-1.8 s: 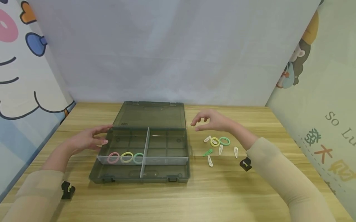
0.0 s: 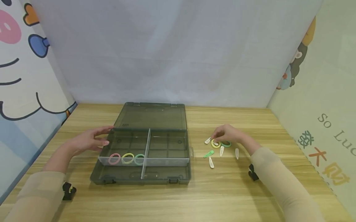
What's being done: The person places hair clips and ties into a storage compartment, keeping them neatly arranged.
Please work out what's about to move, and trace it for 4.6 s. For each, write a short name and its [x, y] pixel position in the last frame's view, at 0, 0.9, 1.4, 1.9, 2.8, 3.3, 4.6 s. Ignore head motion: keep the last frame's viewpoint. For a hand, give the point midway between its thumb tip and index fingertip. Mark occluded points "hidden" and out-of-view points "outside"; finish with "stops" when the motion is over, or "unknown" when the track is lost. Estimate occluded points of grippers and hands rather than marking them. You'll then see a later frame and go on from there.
yellow hair tie: [216, 144] [214, 142] [210, 135] [204, 128] [180, 120] [164, 118] [131, 133]
right hand: [208, 139] [206, 137] [203, 131] [197, 124] [175, 115] [161, 114] [129, 128]

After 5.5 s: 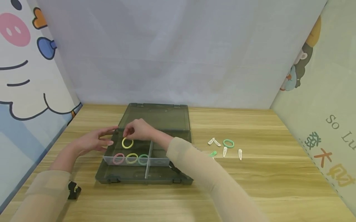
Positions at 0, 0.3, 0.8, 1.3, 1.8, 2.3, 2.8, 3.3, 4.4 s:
right hand: [127, 136] [125, 140] [122, 141] [123, 142] [126, 138] [133, 137] [144, 135] [162, 130] [202, 128]

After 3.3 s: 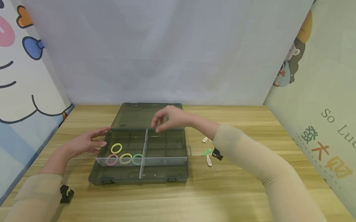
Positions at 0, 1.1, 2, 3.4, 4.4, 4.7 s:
green hair tie: [223, 141] [223, 141] [223, 141] [224, 142] [217, 132] [213, 128]
right hand: [154, 129] [196, 126] [212, 133] [215, 138] [209, 128] [205, 124]

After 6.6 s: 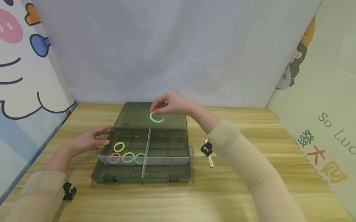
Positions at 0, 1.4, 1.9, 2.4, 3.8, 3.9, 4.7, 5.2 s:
green hair tie: [157, 117] [130, 138] [131, 146] stops
right hand: [153, 113] [127, 132] [127, 141] [128, 142] [144, 133] [148, 132] [182, 134] [195, 138]

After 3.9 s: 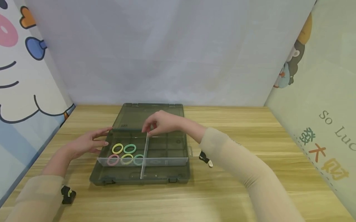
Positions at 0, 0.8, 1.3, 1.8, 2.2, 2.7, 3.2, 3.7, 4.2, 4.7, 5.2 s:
green hair clip: hidden [207, 153] [207, 153] [207, 153] [207, 153] [206, 153] [205, 152] [204, 147] [199, 141] [190, 134] [176, 136]
right hand: [146, 133] [180, 134] [194, 139] [200, 146] [201, 149] [203, 151] [202, 150] [202, 144] [196, 139] [187, 133] [174, 135]

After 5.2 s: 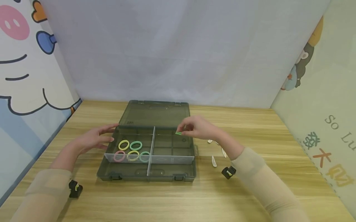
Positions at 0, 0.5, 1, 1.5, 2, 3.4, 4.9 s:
green hair clip: [179, 133] [166, 140] [160, 150] [159, 156] stops
right hand: [177, 132] [166, 138] [160, 147] [158, 152] [159, 152] [177, 143] [207, 159]

